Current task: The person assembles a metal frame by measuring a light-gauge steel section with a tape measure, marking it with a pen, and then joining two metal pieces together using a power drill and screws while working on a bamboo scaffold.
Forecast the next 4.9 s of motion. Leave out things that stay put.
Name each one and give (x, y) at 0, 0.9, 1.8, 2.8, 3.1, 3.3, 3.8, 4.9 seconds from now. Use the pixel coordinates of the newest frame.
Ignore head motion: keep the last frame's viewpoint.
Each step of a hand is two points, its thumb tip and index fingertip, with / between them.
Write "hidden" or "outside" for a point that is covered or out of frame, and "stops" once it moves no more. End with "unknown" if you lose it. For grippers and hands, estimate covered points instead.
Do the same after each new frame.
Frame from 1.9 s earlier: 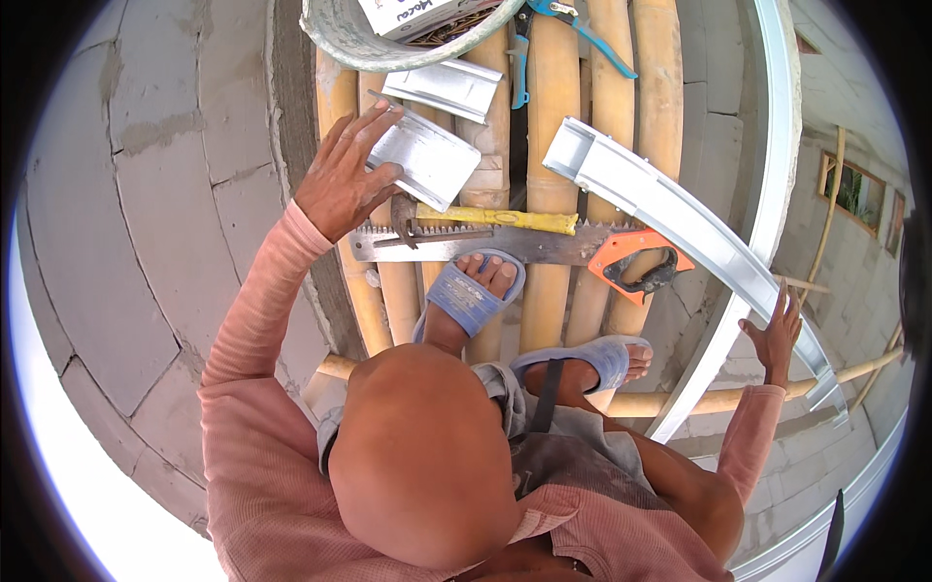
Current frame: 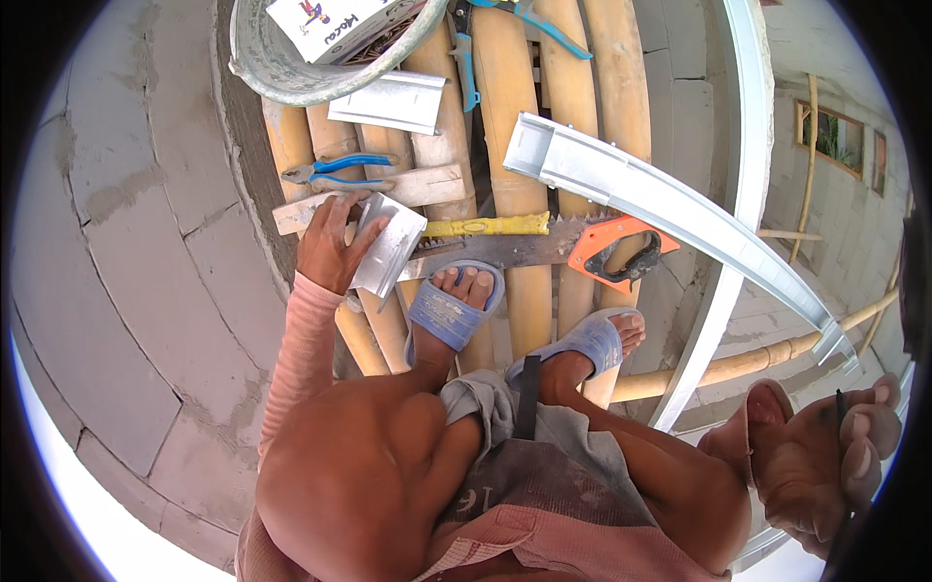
short steel channel piece: (386, 244) (350, 241) stops
yellow and black tape measure: hidden hidden hidden (613, 247) (576, 239) (571, 242) (680, 215) (657, 199)
black pen with white cap: hidden (774, 339) (559, 433) (628, 249) (572, 252) (569, 255) (652, 200) (663, 181)
left hand: (382, 227)/(360, 196) outside unknown

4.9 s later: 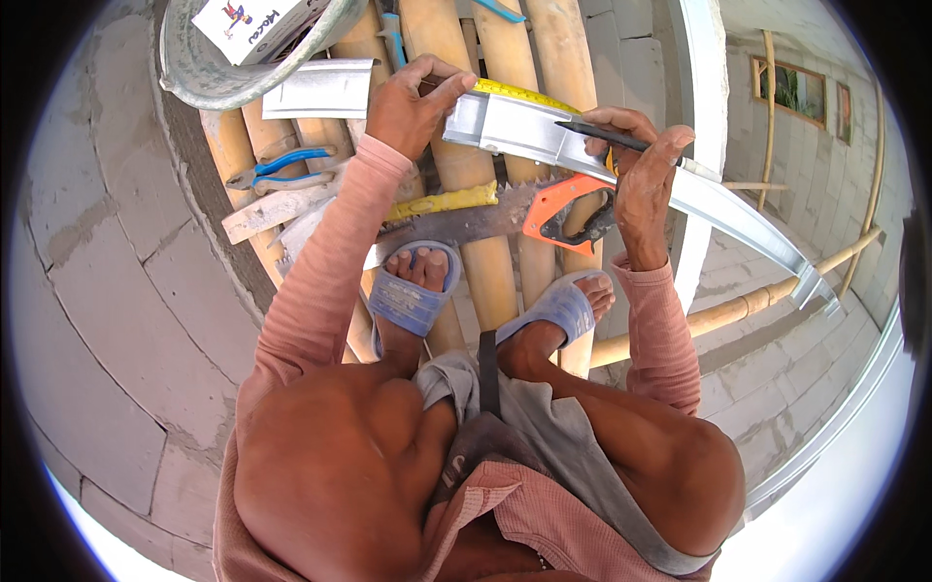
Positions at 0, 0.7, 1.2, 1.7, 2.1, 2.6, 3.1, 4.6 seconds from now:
yellow and black tape measure: (617, 157) (632, 159) (630, 162) (625, 160) (646, 161) (631, 160) (642, 162) (624, 196)
black pen with white cap: (623, 141) (558, 133) (557, 170) (631, 167) (604, 172) (552, 129) (585, 133) (639, 212)
left hand: (474, 81)/(460, 82) (476, 81)/(464, 84) (476, 81)/(464, 84) (475, 78)/(466, 81) (477, 75)/(456, 69) (478, 73)/(460, 69) (476, 72)/(457, 69) (459, 131)/(446, 129)
right hand: (667, 123)/(603, 109) (523, 118)/(528, 110) (525, 150)/(527, 144) (593, 155)/(634, 117) (564, 142)/(583, 107) (512, 111)/(520, 101) (540, 114)/(547, 102) (619, 209)/(621, 180)

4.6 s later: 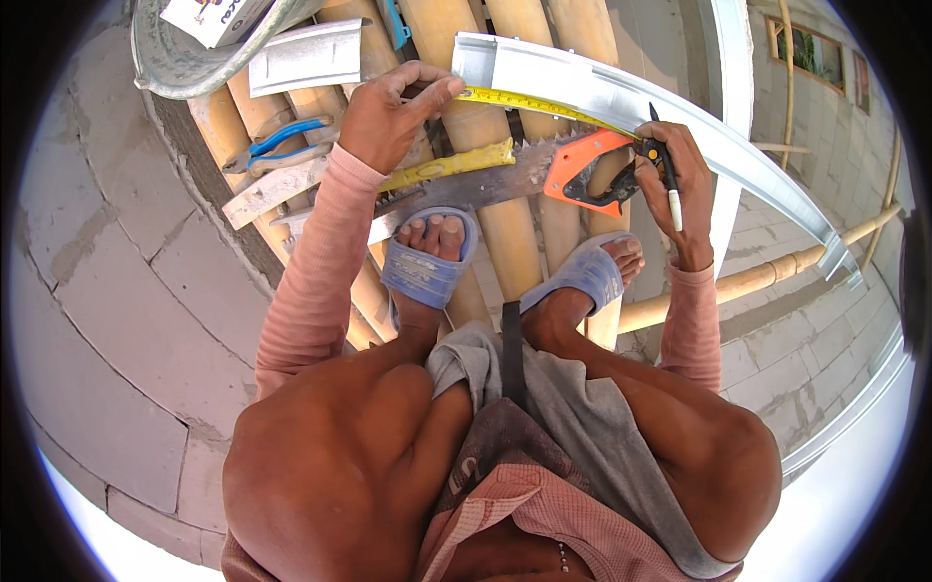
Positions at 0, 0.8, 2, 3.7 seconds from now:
yellow and black tape measure: (651, 151) (660, 99) (658, 108) (673, 112)
black pen with white cap: (667, 169) (673, 126) (542, 146) hidden
long steel channel section: (673, 121) (672, 120) (695, 128) (695, 128)
left hand: (460, 86)/(447, 86) (468, 32)/(453, 21) (471, 23)/(461, 16) (483, 16)/(475, 8)
right hand: (645, 165)/(645, 133) (648, 113)/(660, 81) (513, 132)/(518, 119) unknown

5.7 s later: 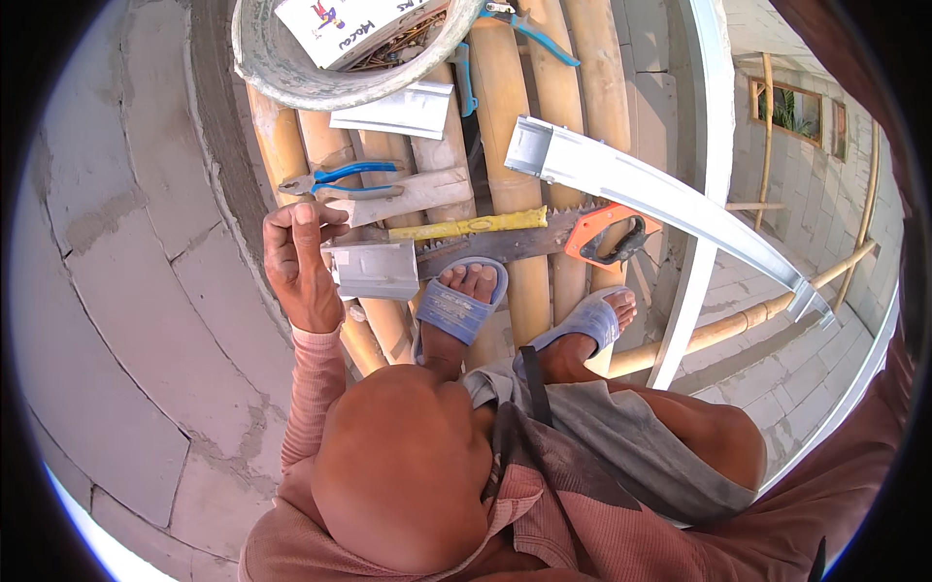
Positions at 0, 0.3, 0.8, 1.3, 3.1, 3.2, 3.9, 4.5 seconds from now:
short steel channel piece: (374, 271) (374, 271) (374, 271) (374, 271) (354, 254) (359, 249) (531, 214) (532, 193)
short steel channel piece: (393, 111) (393, 111) (404, 120) (499, 165) (251, 21) stops
left hand: (265, 226)/(285, 228) (360, 158)/(363, 111) (390, 154)/(406, 79) (501, 153)/(487, 134) (367, 295)/(333, 224) (376, 290)/(342, 218) (531, 204)/(500, 165) (494, 161)/(485, 149)
right hand: (701, 28)/outside (701, 241)/(706, 211) (645, 311)/(652, 284) (574, 282)/(585, 229) (557, 281)/(554, 248) (559, 283)/(555, 249) (524, 268)/(513, 216) (530, 241)/(520, 213)

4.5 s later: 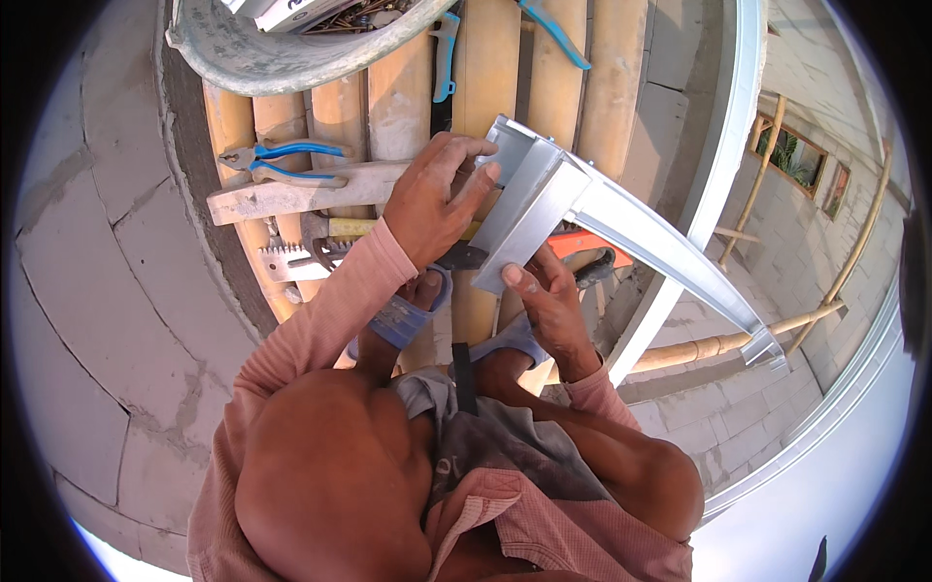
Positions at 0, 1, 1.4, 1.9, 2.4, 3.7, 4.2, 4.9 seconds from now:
short steel channel piece: (527, 215) (541, 289) (505, 211) (506, 205) (507, 200) (524, 218) (515, 201) (475, 172)
left hand: (493, 170)/(488, 151) (517, 274)/(527, 164) (517, 223)/(495, 185) (515, 225)/(478, 174) (515, 223)/(478, 178) (532, 242)/(496, 163) (520, 206)/(485, 154) (481, 133)/(459, 124)
right hand: (511, 270)/(509, 229) (576, 310)/(576, 221) (587, 169)/(588, 109) (570, 192)/(583, 158) (566, 193)/(582, 156) (560, 188)/(563, 152) (660, 324)/(674, 306) (454, 422)/(454, 416)

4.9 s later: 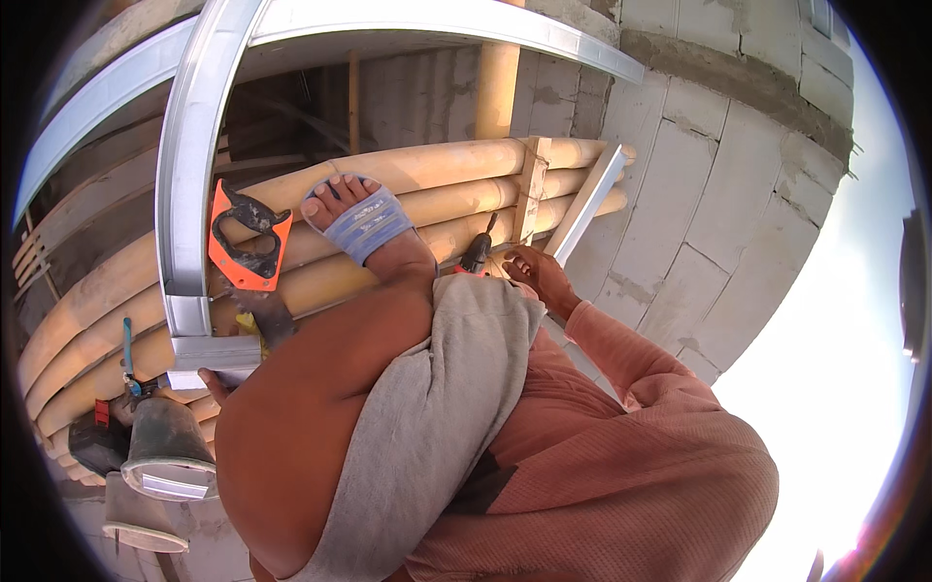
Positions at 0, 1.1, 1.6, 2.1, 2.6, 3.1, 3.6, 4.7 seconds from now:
short steel channel piece: (175, 486) (175, 486) (175, 486) (175, 486) (168, 471) (172, 460) (143, 522) (78, 401)
red and black cordless drill: (476, 253) hidden hidden (253, 49) (78, 231) (91, 252) (95, 240) (86, 264)
left hand: (196, 361)/(204, 334) (228, 363)/(208, 348) (246, 436)/(223, 417) (176, 447)/(160, 489) (192, 452)/(168, 473) (169, 472)/(155, 470) (153, 505)/(144, 542) (164, 490)/(165, 480)
right hand: (509, 267)/(510, 255) (518, 170)/(515, 135) (409, 127)/(390, 73) (282, 136)/(220, 52) (156, 351)/(85, 199) (166, 364)/(93, 220) (174, 361)/(110, 227) (170, 377)/(106, 241)

